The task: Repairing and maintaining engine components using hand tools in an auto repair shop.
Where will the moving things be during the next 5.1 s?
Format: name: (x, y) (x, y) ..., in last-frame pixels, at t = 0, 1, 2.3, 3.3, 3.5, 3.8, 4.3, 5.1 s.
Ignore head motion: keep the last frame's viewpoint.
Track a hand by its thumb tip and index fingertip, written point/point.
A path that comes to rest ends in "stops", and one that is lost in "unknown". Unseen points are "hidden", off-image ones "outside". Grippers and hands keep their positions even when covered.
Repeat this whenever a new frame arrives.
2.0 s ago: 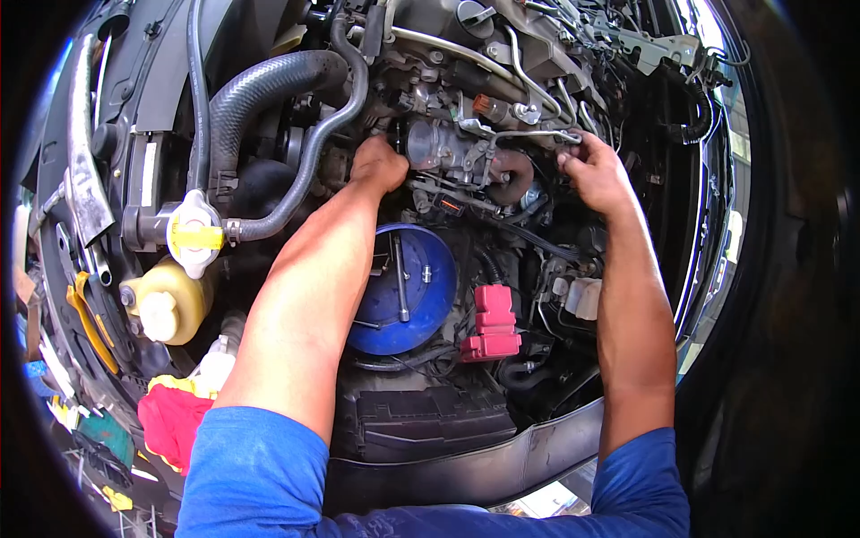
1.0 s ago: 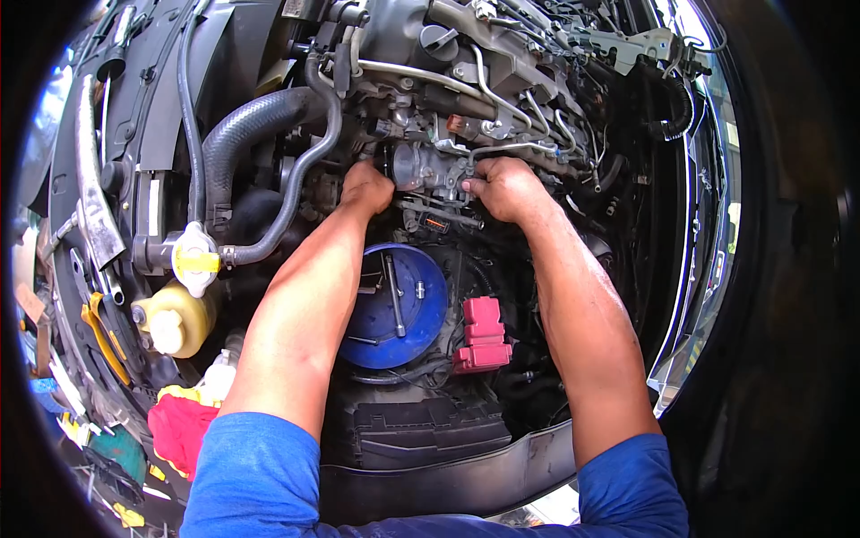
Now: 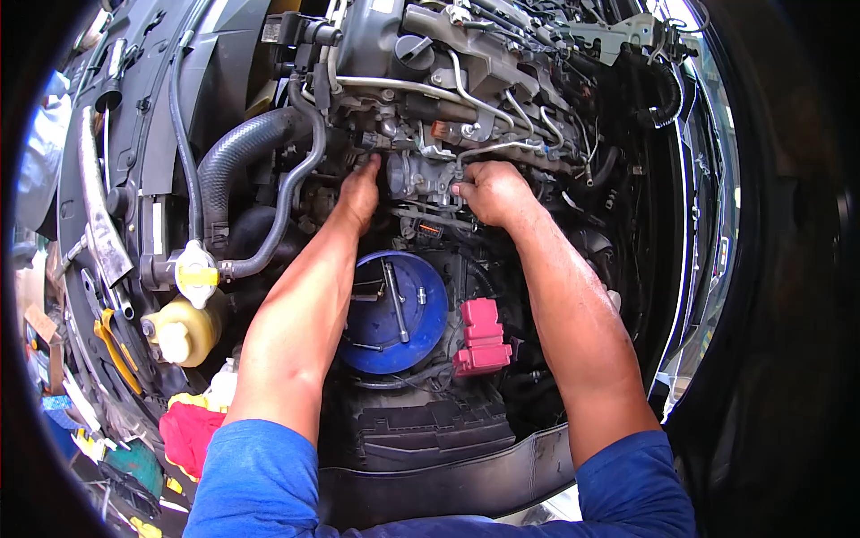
left hand: (372, 153)/(380, 162) (365, 150)/(372, 160) (411, 227)/(384, 208) (242, 409)/(219, 397) (240, 405)/(217, 393) (237, 403)/(215, 391) (236, 407)/(216, 393) (210, 397)/(194, 379)
right hand: (454, 191)/(469, 185) (451, 190)/(463, 186) (453, 186)/(470, 176) (403, 277)/(401, 264) (392, 265)/(392, 258) (437, 229)/(438, 225) (458, 210)/(452, 200) (445, 198)/(442, 199)

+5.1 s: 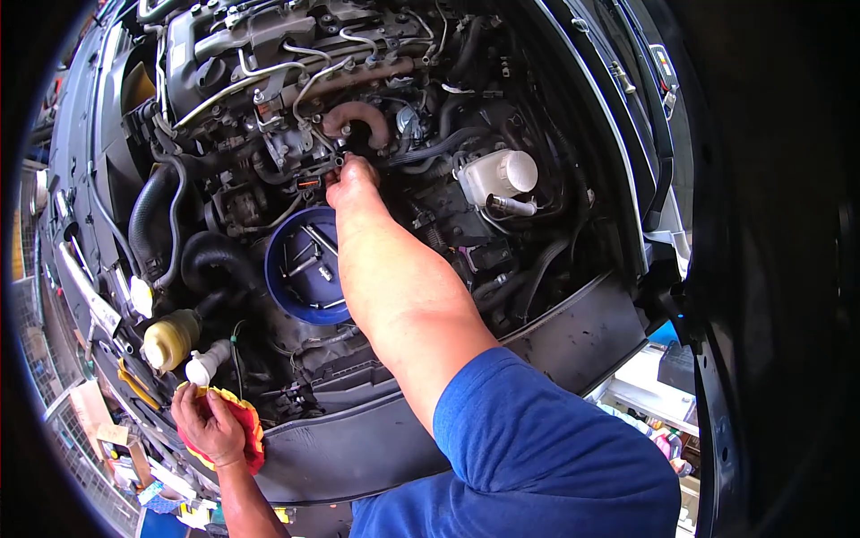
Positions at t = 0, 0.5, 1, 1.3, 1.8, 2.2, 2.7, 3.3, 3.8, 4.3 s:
right hand: (348, 150)/(347, 152) (346, 146)/(345, 148) (345, 149)/(346, 152) (344, 149)/(346, 149) (356, 146)/(350, 144) (358, 144)/(348, 147) (356, 140)/(347, 140) (357, 143)/(352, 143) (370, 137)/(356, 141) (302, 235)/(310, 227)

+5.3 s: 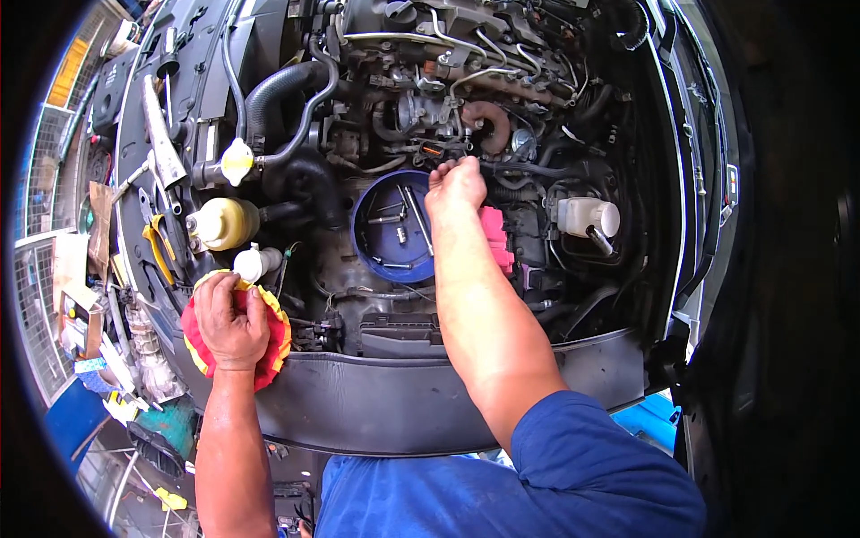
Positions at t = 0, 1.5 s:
right hand: (463, 157)/(456, 157) (461, 132)/(457, 128)

